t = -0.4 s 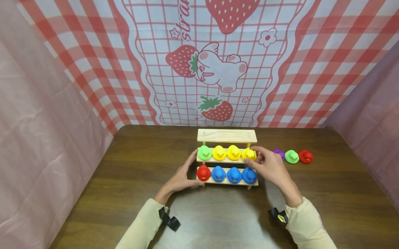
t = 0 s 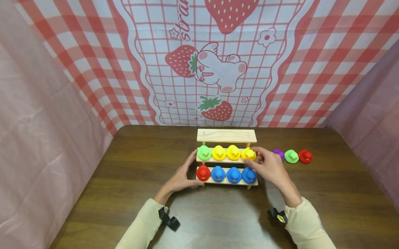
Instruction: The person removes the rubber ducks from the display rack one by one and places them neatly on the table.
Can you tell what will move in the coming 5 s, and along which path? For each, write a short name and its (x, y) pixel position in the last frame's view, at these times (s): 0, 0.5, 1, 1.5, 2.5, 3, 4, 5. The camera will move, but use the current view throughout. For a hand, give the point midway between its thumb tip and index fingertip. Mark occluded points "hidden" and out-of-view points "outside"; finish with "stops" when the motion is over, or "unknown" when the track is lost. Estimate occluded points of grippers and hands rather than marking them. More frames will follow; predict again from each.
yellow rubber duck: (248, 154) (252, 153) (264, 153) (271, 157) (266, 167) stops
right hand: (251, 154) (255, 153) (266, 152) (274, 157) (269, 166) (269, 166) (271, 154) (243, 150)

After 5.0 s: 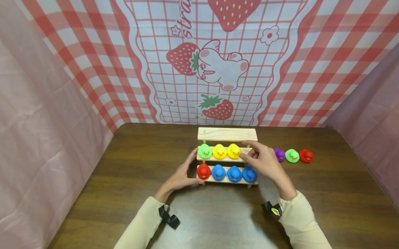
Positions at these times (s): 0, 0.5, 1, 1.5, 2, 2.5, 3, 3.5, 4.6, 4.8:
yellow rubber duck: (234, 151) (234, 151) (234, 151) (237, 150) (243, 147) (258, 146) (276, 150) (283, 157) (282, 167) (282, 167)
right hand: (244, 149) (238, 151) (238, 151) (240, 150) (247, 147) (263, 147) (279, 150) (286, 157) (285, 166) (285, 167)

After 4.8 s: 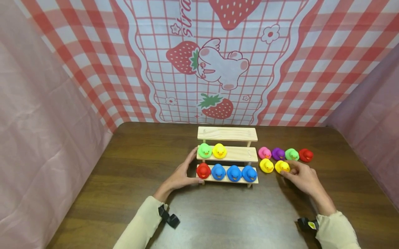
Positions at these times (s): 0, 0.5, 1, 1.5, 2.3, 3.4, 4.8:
right hand: (285, 166) (284, 167) (285, 166) (286, 155) (257, 143) (226, 149) (224, 150)

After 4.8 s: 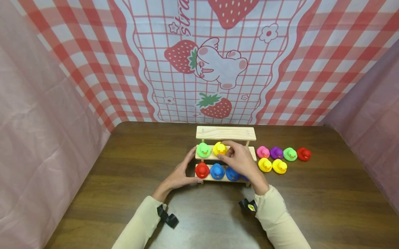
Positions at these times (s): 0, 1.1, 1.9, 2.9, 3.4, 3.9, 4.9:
yellow rubber duck: (219, 149) (242, 144) (276, 146) (296, 160) (295, 165) stops
right hand: (223, 149) (246, 145) (279, 147) (298, 160) (297, 165) (296, 165) (293, 154)

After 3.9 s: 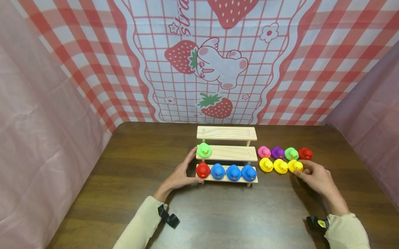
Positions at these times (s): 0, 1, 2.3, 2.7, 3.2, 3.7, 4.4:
right hand: (298, 165) (294, 154) (236, 145) (222, 147) (211, 149) (207, 150) (210, 149)

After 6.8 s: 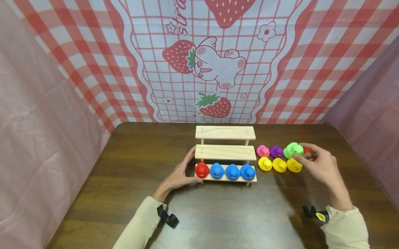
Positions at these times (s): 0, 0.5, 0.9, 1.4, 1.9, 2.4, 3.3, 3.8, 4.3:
green rubber duck: (294, 150) (311, 156) (312, 161) (309, 165) stops
right hand: (298, 150) (314, 156) (316, 160) (313, 163) (312, 164) (316, 162) (296, 154) (273, 161) (255, 168)

